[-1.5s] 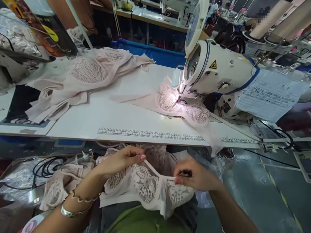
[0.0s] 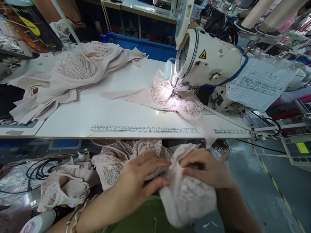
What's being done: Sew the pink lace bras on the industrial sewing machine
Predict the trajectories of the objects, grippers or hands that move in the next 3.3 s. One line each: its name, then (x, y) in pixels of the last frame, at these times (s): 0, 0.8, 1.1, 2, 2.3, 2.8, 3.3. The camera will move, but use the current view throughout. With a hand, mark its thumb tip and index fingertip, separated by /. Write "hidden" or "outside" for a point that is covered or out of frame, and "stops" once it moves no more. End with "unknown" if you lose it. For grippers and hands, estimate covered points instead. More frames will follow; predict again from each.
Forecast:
pink lace bra: (177, 181) (162, 169) (160, 165) (168, 165) (177, 171) (179, 166) (187, 163)
black thread snips: (195, 166) (190, 169) (200, 161) (212, 155) (189, 160) (196, 156) (205, 150)
left hand: (167, 174)/(171, 168) (155, 156)/(153, 158) (143, 152)/(143, 152) (150, 160)/(150, 156) (173, 162)/(175, 168) (174, 155)/(170, 165) (172, 156)/(172, 165)
right hand: (182, 172)/(186, 179) (177, 170)/(180, 174) (187, 160)/(187, 162) (193, 158)/(198, 162) (177, 162)/(179, 165) (182, 164)/(183, 157) (188, 149)/(196, 153)

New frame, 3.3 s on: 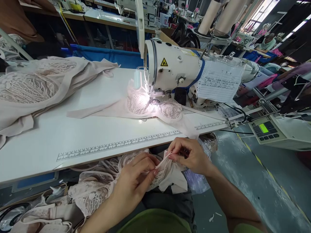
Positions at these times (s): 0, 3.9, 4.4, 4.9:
pink lace bra: (168, 172) (145, 133) stops
black thread snips: (184, 153) (165, 104) (163, 112) (161, 113)
left hand: (153, 167)/(154, 178) (146, 116)/(149, 116) (145, 114)/(152, 112) (140, 109)/(148, 109)
right hand: (167, 156)/(176, 158) (164, 105)/(165, 105) (166, 107)/(154, 107) (166, 110)/(153, 108)

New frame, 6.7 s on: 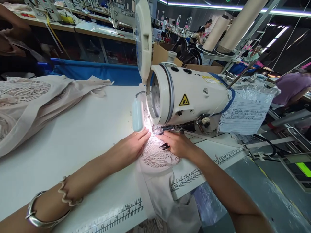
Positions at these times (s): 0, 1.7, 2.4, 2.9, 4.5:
pink lace bra: (153, 142) (142, 146) (140, 142) (140, 137) (128, 126)
black thread snips: (165, 146) (169, 152) (169, 153) (169, 152) (169, 149)
left hand: (143, 143)/(152, 135) (149, 145)/(149, 150) (148, 146)/(151, 151) (148, 146)/(149, 152) (141, 140)/(152, 141)
right hand: (168, 142)/(157, 138) (165, 142)/(158, 147) (163, 143)/(156, 145) (165, 142)/(159, 148) (169, 140)/(160, 145)

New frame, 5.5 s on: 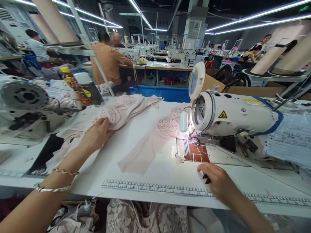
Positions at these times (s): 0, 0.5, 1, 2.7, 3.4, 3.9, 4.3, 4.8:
pink lace bra: (114, 111) (133, 132) (192, 196) (185, 188) (179, 184) (206, 185) (200, 171) (198, 171)
black thread snips: (207, 178) (222, 184) (191, 204) (179, 171) (180, 183) (212, 179) (201, 147) (196, 154)
right hand: (211, 176)/(199, 174) (212, 173)/(197, 172) (180, 209)/outside (174, 173)/(177, 181) (179, 185)/(181, 188) (207, 182)/(211, 184) (196, 146)/(196, 148) (196, 153)/(194, 151)

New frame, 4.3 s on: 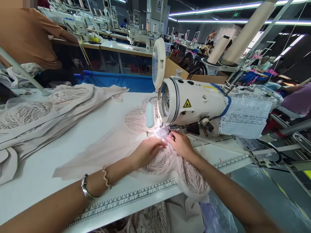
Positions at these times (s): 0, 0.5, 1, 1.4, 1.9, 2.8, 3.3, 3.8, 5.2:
pink lace bra: (173, 165) (171, 169) (171, 167) (171, 167) (172, 166) (164, 159) (168, 156) (165, 152) (167, 149)
black thread snips: (173, 137) (169, 145) (165, 148) (165, 148) (169, 145) (173, 153) (175, 152) (171, 147) (175, 149)
left hand: (162, 146)/(167, 148) (165, 158)/(163, 142) (164, 157)/(163, 139) (164, 156)/(163, 139) (160, 157)/(165, 148) (159, 152)/(160, 152) (161, 152)/(163, 150) (160, 152)/(162, 148) (163, 155)/(164, 145)
right hand: (168, 137)/(169, 139) (169, 144)/(167, 143) (168, 145)/(161, 138) (169, 144)/(161, 137) (171, 144)/(165, 141) (169, 150)/(171, 152) (178, 153)/(166, 141) (174, 147)/(163, 138) (179, 147)/(164, 141)

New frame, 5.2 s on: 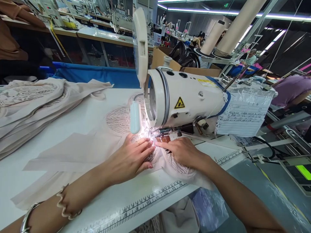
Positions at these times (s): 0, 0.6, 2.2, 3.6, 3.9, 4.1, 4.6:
pink lace bra: (121, 119) (121, 119) (61, 101) outside outside hidden hidden
pink lace bra: (158, 155) (156, 152) (156, 148) stops
black thread snips: (168, 151) (170, 150) hidden (144, 229) outside outside outside
left hand: (155, 162)/(155, 149) (153, 158)/(154, 148) outside/(22, 61) unknown
right hand: (173, 149)/(156, 144) (169, 142)/(158, 143) (113, 211)/(120, 220) outside outside outside outside

